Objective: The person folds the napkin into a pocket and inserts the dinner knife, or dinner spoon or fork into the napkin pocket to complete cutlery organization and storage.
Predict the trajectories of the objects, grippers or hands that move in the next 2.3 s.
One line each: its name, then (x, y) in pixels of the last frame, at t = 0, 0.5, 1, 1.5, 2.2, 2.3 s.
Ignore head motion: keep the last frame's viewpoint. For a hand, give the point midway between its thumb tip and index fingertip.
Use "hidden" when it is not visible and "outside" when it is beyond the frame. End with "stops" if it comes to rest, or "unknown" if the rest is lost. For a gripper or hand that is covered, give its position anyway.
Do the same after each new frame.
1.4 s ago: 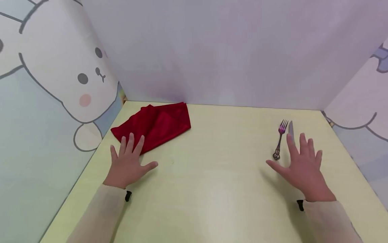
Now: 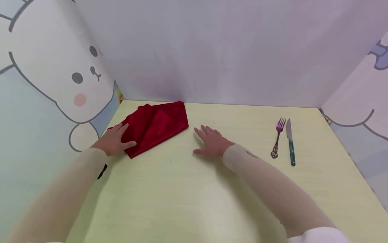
left hand: (129, 135) (124, 130) (118, 132) (110, 131) (114, 128) (116, 126)
right hand: (194, 140) (179, 129) (179, 128) (181, 131) (189, 123) (193, 120)

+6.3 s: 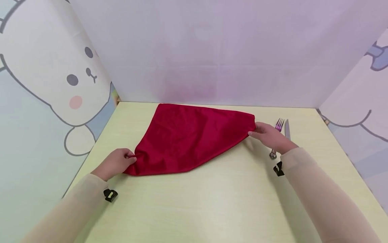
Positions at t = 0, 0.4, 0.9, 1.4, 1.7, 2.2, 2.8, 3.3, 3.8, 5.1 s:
red cloth napkin: (188, 137) (191, 130) (192, 140) (191, 141) (191, 141) (201, 144) (200, 151) (199, 151) (200, 152) (202, 154)
left hand: (132, 163) (130, 151) (133, 152) (134, 156) (133, 157) (137, 158) (138, 166) (154, 141) (167, 135) (161, 139)
right hand: (250, 133) (258, 99) (244, 118) (247, 147) (248, 141) (257, 125) (261, 149) (246, 157) (244, 158) (246, 163)

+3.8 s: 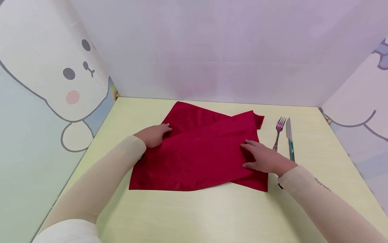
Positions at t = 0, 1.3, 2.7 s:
left hand: (167, 133) (160, 137) (164, 140)
right hand: (245, 157) (246, 162) (251, 133)

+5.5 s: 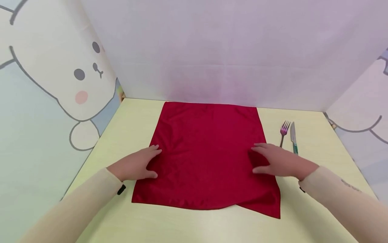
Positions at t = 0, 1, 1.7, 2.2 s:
left hand: (158, 164) (155, 178) (156, 174) (166, 121)
right hand: (255, 162) (258, 187) (258, 181) (258, 125)

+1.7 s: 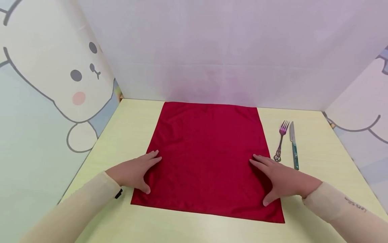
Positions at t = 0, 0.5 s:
left hand: (155, 175) (164, 122)
right hand: (257, 182) (257, 125)

